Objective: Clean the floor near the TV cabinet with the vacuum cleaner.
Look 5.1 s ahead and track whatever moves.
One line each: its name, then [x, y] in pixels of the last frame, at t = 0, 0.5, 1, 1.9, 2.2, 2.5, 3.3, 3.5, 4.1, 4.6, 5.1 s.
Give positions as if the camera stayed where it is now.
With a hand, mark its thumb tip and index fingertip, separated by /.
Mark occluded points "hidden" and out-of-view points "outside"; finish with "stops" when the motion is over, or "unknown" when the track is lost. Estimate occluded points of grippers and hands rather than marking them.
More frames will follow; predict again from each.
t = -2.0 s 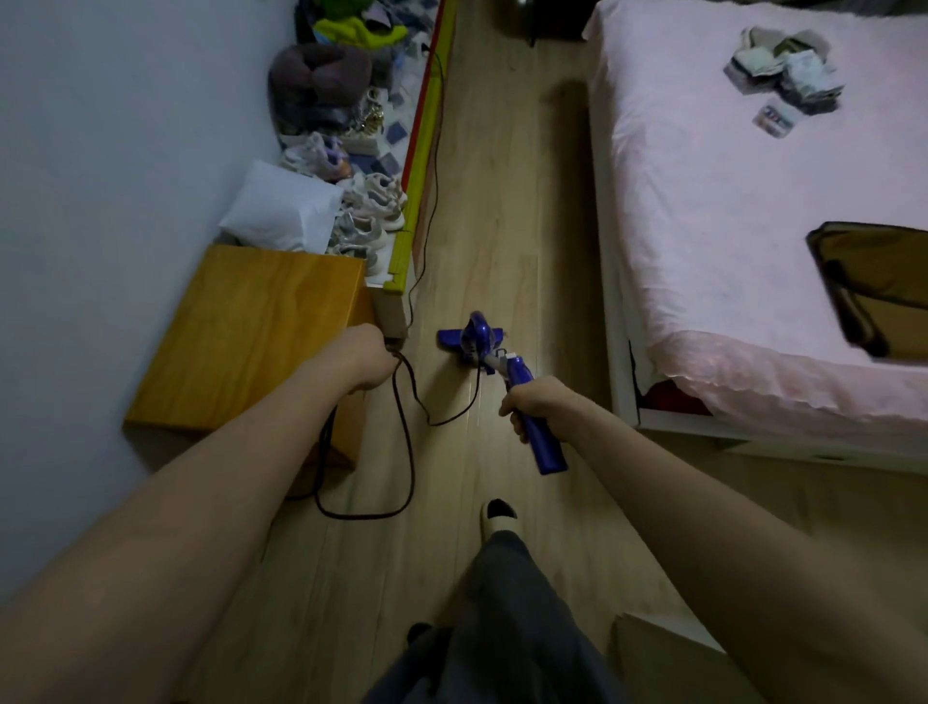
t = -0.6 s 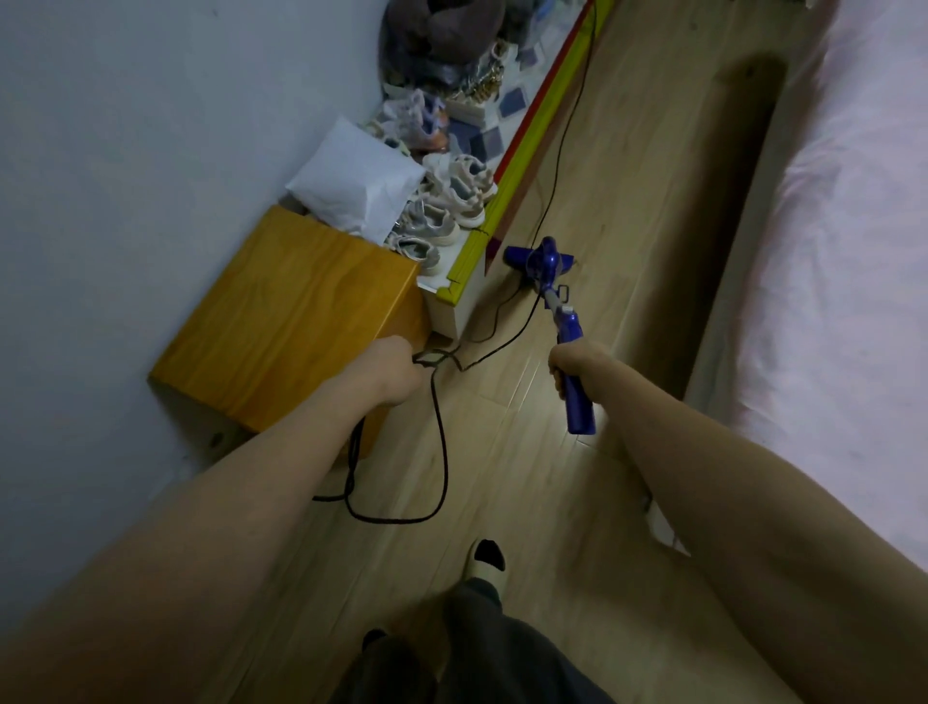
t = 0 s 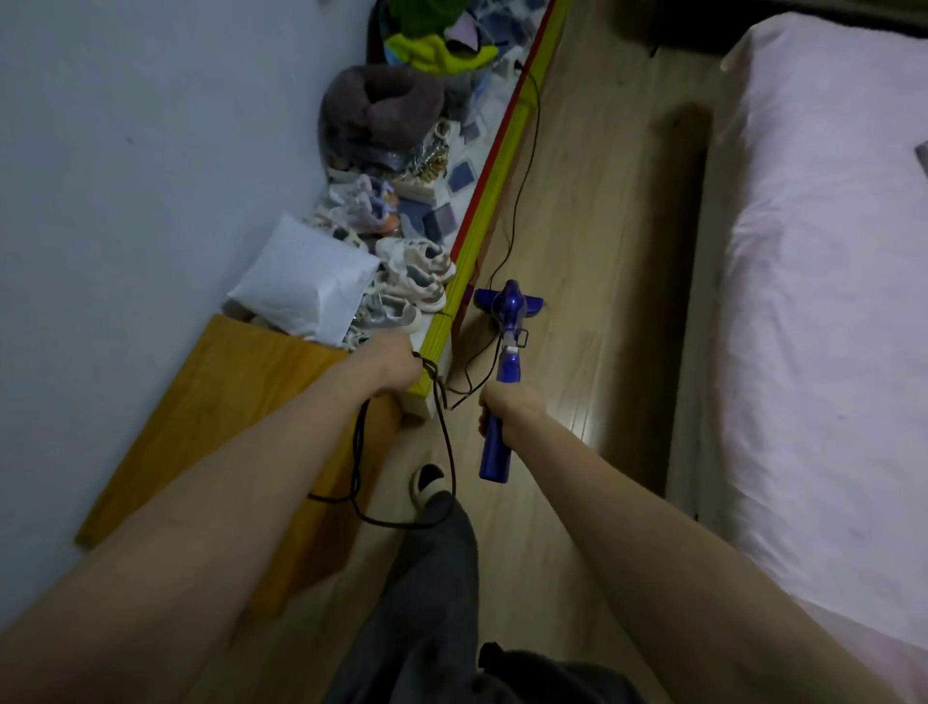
blue stick vacuum cleaner: [509, 348] [512, 211] [553, 108] [581, 79] [563, 90] [547, 106] [595, 36] [612, 23] [623, 40] [588, 54] [557, 70]
black power cord: [442, 414] [432, 231] [498, 127] [524, 92] [497, 124] [492, 140] [564, 68] [588, 44] [574, 61] [530, 86] [515, 78]
left hand: [415, 359]/[406, 372] [410, 183]/[406, 200] [473, 111]/[473, 118] [500, 80]/[495, 79] [483, 92]/[477, 97] [476, 91]/[473, 113] [535, 54]/[534, 67] [548, 41]/[547, 52] [550, 30]/[548, 46] [520, 39]/[518, 53] [506, 32]/[508, 46]
right hand: [480, 402]/[494, 397] [491, 254]/[502, 254] [535, 149]/[542, 152] [581, 115]/[591, 123] [549, 109]/[557, 121] [526, 124]/[534, 137] [578, 72]/[584, 72] [604, 55]/[610, 61] [625, 72]/[636, 74] [582, 59]/[587, 71] [533, 80]/[540, 90]

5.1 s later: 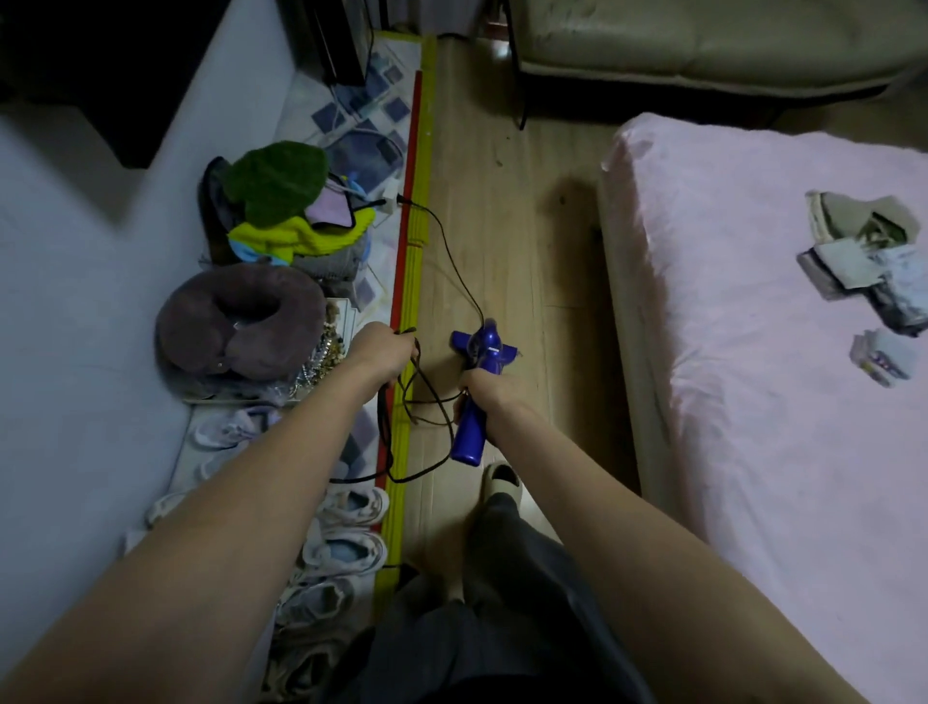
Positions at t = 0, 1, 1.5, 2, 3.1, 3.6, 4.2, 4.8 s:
blue stick vacuum cleaner: [484, 366] [575, 217] [595, 303] [584, 466] [610, 315] [617, 279] [623, 352] [588, 426]
black power cord: [435, 401] [531, 270] [529, 350] [485, 489] [540, 355] [550, 329] [530, 380] [509, 416]
left hand: [408, 338]/[415, 358] [502, 239]/[495, 257] [512, 298]/[506, 316] [482, 417]/[478, 430] [530, 303]/[536, 319] [542, 290]/[542, 302] [541, 330]/[540, 344] [547, 334]/[551, 355]
right hand: [458, 392]/[466, 385] [575, 247]/[586, 246] [610, 339]/[613, 339] [590, 462]/[595, 460] [587, 355]/[601, 348] [608, 330]/[620, 334] [633, 411]/[642, 413] [557, 447]/[571, 445]

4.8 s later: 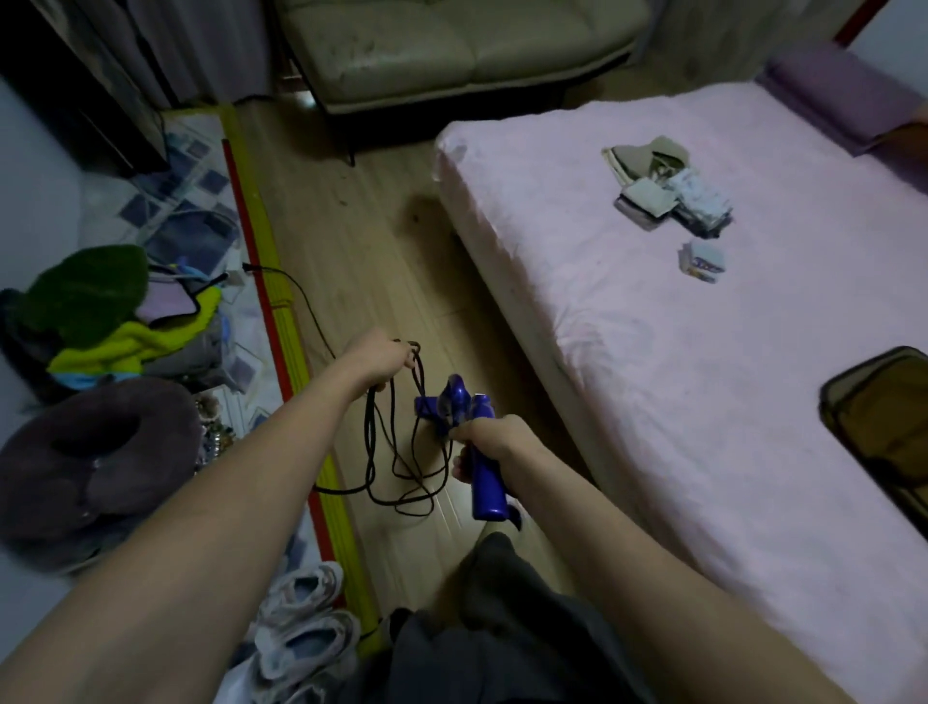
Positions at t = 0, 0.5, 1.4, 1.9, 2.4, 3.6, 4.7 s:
blue stick vacuum cleaner: [471, 414] [496, 386] [496, 412] [486, 420] [505, 326] [511, 266] [501, 225]
black power cord: [399, 435] [384, 427] [419, 437] [402, 426] [448, 365] [457, 326] [468, 261]
left hand: [405, 346]/[415, 364] [364, 358]/[372, 378] [434, 352]/[434, 365] [412, 344]/[415, 360] [442, 298]/[444, 310] [452, 265]/[455, 282] [461, 210]/[461, 229]
right hand: [450, 445]/[465, 437] [494, 429]/[512, 419] [485, 437]/[494, 431] [475, 472]/[493, 463] [502, 374]/[517, 370] [504, 288]/[500, 290] [514, 262]/[519, 259]

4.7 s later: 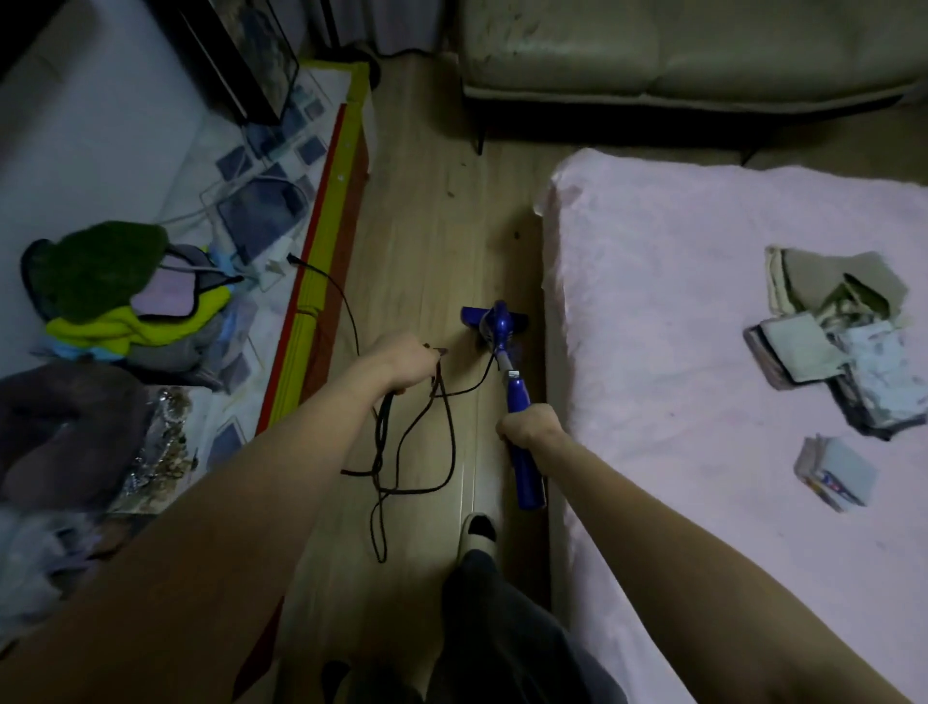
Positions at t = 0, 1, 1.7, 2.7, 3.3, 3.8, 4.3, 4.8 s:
blue stick vacuum cleaner: [509, 369] [457, 412] [473, 309] [506, 215] [518, 216] [510, 274] [441, 349] [479, 281]
black power cord: [413, 427] [376, 458] [397, 389] [430, 287] [431, 294] [411, 341] [333, 399] [346, 353]
left hand: [435, 354]/[430, 374] [395, 362]/[391, 384] [410, 300]/[407, 321] [420, 229]/[413, 247] [419, 239]/[409, 256] [398, 263]/[394, 285] [344, 301]/[335, 324] [357, 257]/[351, 279]
right hand: [496, 433]/[516, 419] [430, 463]/[444, 444] [451, 355]/[464, 347] [496, 259]/[507, 259] [518, 263]/[527, 262] [508, 319]/[516, 319] [409, 373]/[433, 363] [457, 315]/[472, 307]

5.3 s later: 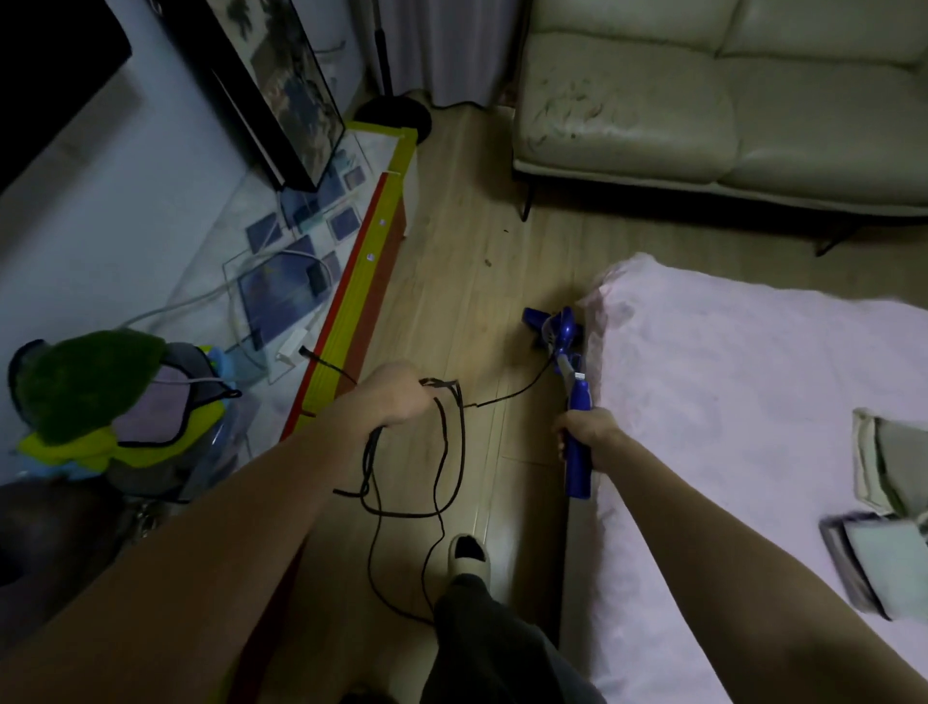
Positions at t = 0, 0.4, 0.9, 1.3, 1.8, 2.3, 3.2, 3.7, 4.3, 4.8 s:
blue stick vacuum cleaner: [573, 375] [571, 359] [563, 356] [552, 324] [452, 438] [469, 586] [536, 327] [521, 307] [502, 320] [463, 466]
black power cord: [432, 467] [453, 438] [464, 431] [419, 440] [347, 539] [347, 624] [464, 437] [450, 408] [395, 450] [371, 543]
left hand: [436, 389]/[423, 405] [454, 354]/[442, 372] [465, 355]/[453, 371] [406, 374]/[398, 389] [345, 437]/[327, 465] [359, 497]/[346, 523] [436, 352]/[430, 372] [425, 329]/[420, 342] [366, 377]/[365, 400] [335, 436]/[328, 467]
right hand: [553, 432]/[563, 426] [547, 413]/[556, 404] [534, 415]/[547, 404] [523, 367]/[531, 362] [406, 476]/[421, 456] [454, 647]/[461, 614] [526, 381]/[534, 373] [506, 351]/[511, 344] [477, 370]/[487, 360] [460, 517]/[456, 499]

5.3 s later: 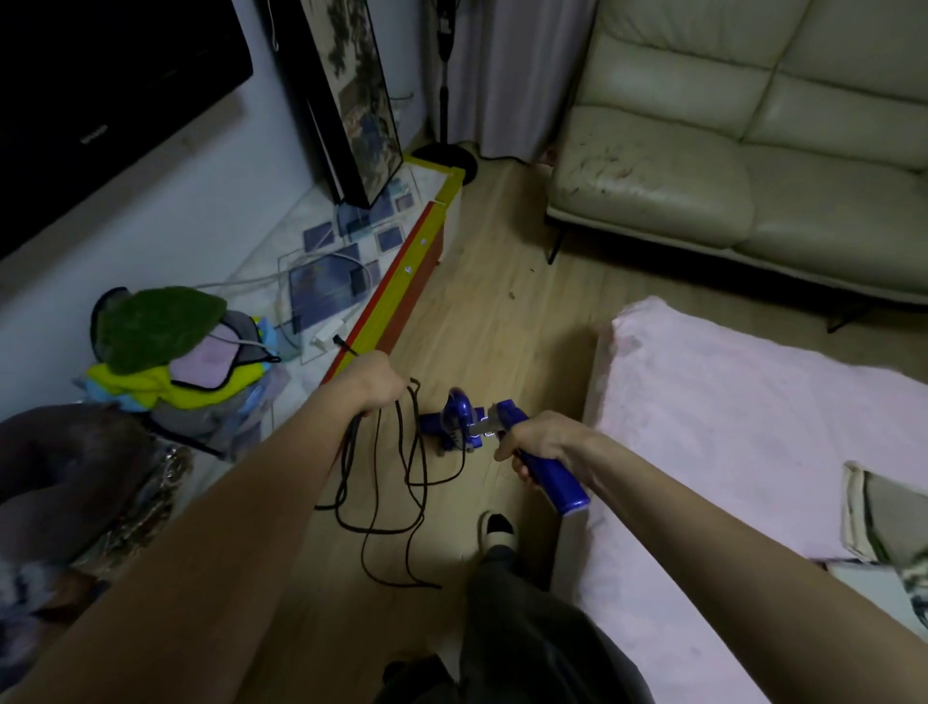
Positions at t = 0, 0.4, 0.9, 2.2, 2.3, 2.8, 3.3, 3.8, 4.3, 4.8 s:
blue stick vacuum cleaner: [490, 424] [495, 342] [507, 290] [503, 303] [489, 309] [470, 291] [480, 217] [487, 179] [496, 182] [502, 187]
black power cord: [392, 472] [428, 422] [466, 382] [459, 384] [442, 385] [398, 339] [431, 263] [453, 239] [455, 249] [455, 259]
left hand: [404, 377]/[391, 393] [410, 336]/[398, 355] [442, 326]/[440, 339] [448, 311]/[445, 326] [431, 307]/[425, 319] [399, 256]/[391, 275] [416, 202]/[411, 209] [429, 185]/[429, 183] [445, 185]/[428, 202] [442, 197]/[429, 214]
right hand: [500, 459]/[504, 453] [504, 392]/[507, 383] [522, 337]/[524, 325] [500, 337]/[499, 330] [483, 345]/[481, 339] [460, 334]/[462, 331] [478, 254]/[480, 253] [488, 206]/[488, 208] [501, 211]/[501, 214] [510, 216]/[510, 219]

